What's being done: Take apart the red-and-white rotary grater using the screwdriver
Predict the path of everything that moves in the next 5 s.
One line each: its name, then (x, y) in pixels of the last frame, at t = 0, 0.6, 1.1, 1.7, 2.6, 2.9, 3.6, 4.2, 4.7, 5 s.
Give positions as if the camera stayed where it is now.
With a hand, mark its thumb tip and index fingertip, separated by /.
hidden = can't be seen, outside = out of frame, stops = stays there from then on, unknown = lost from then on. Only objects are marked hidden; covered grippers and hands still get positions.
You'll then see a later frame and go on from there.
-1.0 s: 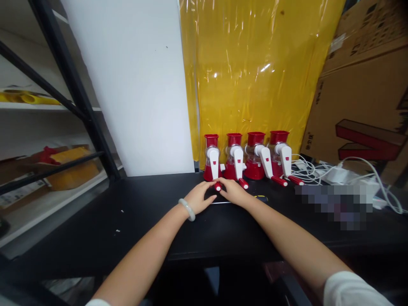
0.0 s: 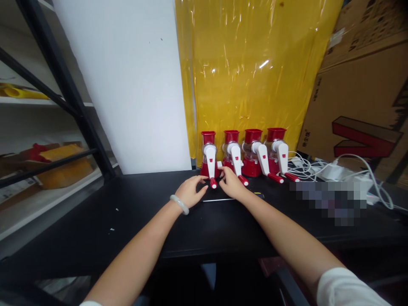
red grater base with white knob: (207, 171) (207, 171) (207, 171) (207, 171) (207, 171) (207, 171) (213, 171) (206, 178) (200, 186) (199, 187)
clear plastic grater housing: (208, 148) (208, 148) (208, 148) (208, 148) (208, 148) (208, 148) (210, 148) (206, 154) (201, 159) (202, 159)
white crank handle with red grip: (211, 164) (211, 164) (210, 163) (210, 164) (211, 163) (210, 160) (207, 160) (192, 168) (183, 174) (182, 173)
red food pusher: (208, 138) (208, 138) (208, 138) (208, 138) (208, 138) (208, 138) (209, 138) (205, 141) (200, 145) (201, 145)
left hand: (206, 186)/(208, 179) (203, 183)/(205, 180) (204, 183)/(206, 181) (207, 188)/(208, 184) (210, 168)/(202, 156) (219, 166)/(209, 160) (211, 166)/(207, 164) (199, 173)/(195, 168) (190, 181)/(192, 171) (187, 180)/(187, 171)
right hand: (222, 181)/(217, 169) (222, 189)/(222, 190) (217, 186)/(215, 186) (214, 188)/(207, 182) (215, 189)/(208, 180) (218, 188)/(209, 182) (219, 187)/(209, 179) (218, 180)/(216, 168) (211, 187)/(209, 180) (212, 189)/(209, 184)

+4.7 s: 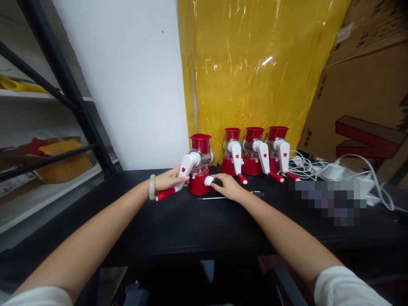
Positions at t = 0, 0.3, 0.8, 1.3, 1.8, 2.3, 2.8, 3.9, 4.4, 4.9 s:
red grater base with white knob: (200, 184) (199, 185) (200, 186) (201, 188) (200, 185) (197, 186) (190, 188) (190, 188) (175, 182) (172, 179)
clear plastic grater housing: (201, 156) (202, 156) (203, 158) (204, 159) (204, 158) (203, 159) (201, 159) (200, 157) (180, 153) (173, 150)
white crank handle with red grip: (183, 172) (182, 170) (177, 165) (182, 166) (182, 166) (182, 167) (182, 167) (180, 166) (160, 163) (154, 161)
red food pusher: (201, 143) (201, 142) (202, 144) (203, 144) (204, 144) (204, 145) (202, 144) (225, 144) (209, 152) (198, 164)
perforated metal grater drum: (205, 158) (205, 159) (204, 160) (205, 161) (204, 160) (203, 160) (202, 162) (203, 161) (182, 155) (175, 152)
left hand: (190, 179)/(192, 169) (187, 178)/(187, 168) (181, 171)/(179, 163) (194, 164)/(187, 155) (191, 166)/(181, 151) (191, 170)/(183, 153) (192, 170)/(182, 153) (183, 165)/(174, 155) (162, 162)/(156, 154) (156, 161)/(150, 153)
right hand: (211, 185)/(209, 178) (211, 187)/(209, 181) (209, 190)/(209, 187) (207, 191)/(210, 190) (207, 188)/(207, 190) (216, 155)/(217, 146) (196, 144)/(201, 132) (228, 132)/(228, 138) (209, 150)/(214, 150) (193, 165)/(201, 162)

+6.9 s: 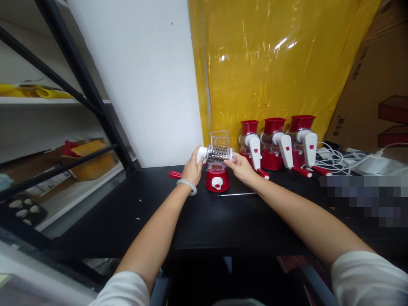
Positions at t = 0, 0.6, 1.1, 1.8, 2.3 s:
white crank handle with red grip: (198, 160) (197, 160) (198, 158) (175, 160) (192, 175)
left hand: (202, 159)/(198, 146) (202, 158)/(198, 147) (201, 157)/(197, 146) (178, 156)/(178, 154) (197, 172)/(193, 178)

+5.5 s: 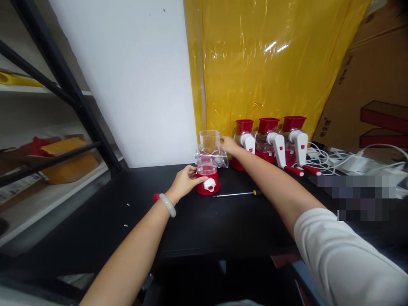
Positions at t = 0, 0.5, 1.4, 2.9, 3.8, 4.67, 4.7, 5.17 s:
red grater base with white knob: (208, 184) (209, 184) (209, 183) (208, 176) (158, 164) stops
clear plastic grater housing: (210, 154) (212, 156) (209, 155) (233, 144) (225, 163) (227, 169) (227, 169) (223, 170)
left hand: (207, 178)/(200, 172) (207, 177)/(198, 180) (207, 178)/(195, 183) (210, 174)/(197, 160) (165, 160)/(144, 158) (167, 158)/(148, 159) (167, 158)/(148, 159) (174, 160)/(156, 151)

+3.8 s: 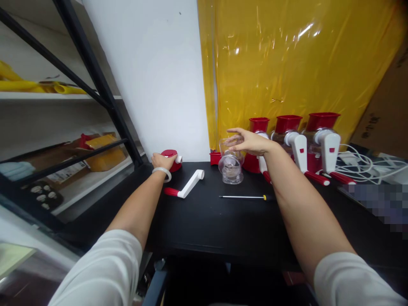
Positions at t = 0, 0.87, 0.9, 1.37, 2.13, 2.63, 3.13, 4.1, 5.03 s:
white crank handle with red grip: (189, 185) (189, 185) (189, 185) (189, 185) (192, 176) (193, 176) (195, 176) (198, 181) (201, 177)
black and yellow screwdriver: (261, 197) (261, 197) (261, 197) (261, 197) (261, 197) (261, 197) (267, 157) (250, 170) (253, 167)
left hand: (177, 156)/(159, 153) (179, 155)/(163, 154) (179, 155)/(163, 154) (184, 156)/(169, 147) (199, 173)/(195, 171) (200, 171)/(200, 163) (200, 170)/(199, 160) (203, 174)/(202, 167) (204, 175)/(201, 163)
right hand: (228, 150)/(225, 131) (232, 159)/(229, 142) (232, 159)/(229, 142) (224, 161)/(229, 147) (238, 144)/(242, 139) (279, 203)/(280, 196) (289, 149)/(290, 150) (268, 165)/(270, 166) (273, 162)/(272, 166)

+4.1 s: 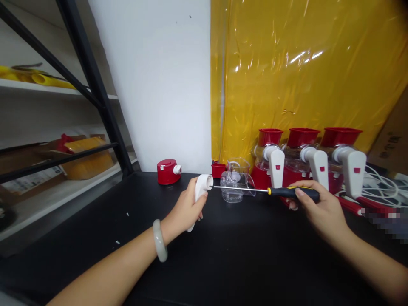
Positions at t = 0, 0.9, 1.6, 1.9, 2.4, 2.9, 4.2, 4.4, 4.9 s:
white crank handle with red grip: (199, 199) (202, 194) (201, 210) (200, 211) (201, 210) (201, 209) (206, 190) (205, 190) (209, 195)
black and yellow screwdriver: (267, 191) (270, 188) (271, 193) (269, 193) (268, 192) (267, 192) (263, 176) (263, 175) (267, 177)
left hand: (207, 193)/(205, 183) (209, 195)/(205, 179) (212, 193)/(208, 178) (210, 191)/(208, 179) (210, 191)/(208, 181) (211, 190)/(208, 180) (216, 175)/(214, 169) (213, 172)/(212, 168) (218, 177)/(216, 174)
right hand: (292, 188)/(292, 188) (299, 184)/(295, 187) (305, 184)/(297, 189) (301, 185)/(295, 190) (299, 184)/(293, 187) (296, 184)/(289, 188) (292, 168)/(284, 176) (294, 168)/(285, 175) (298, 167)/(290, 173)

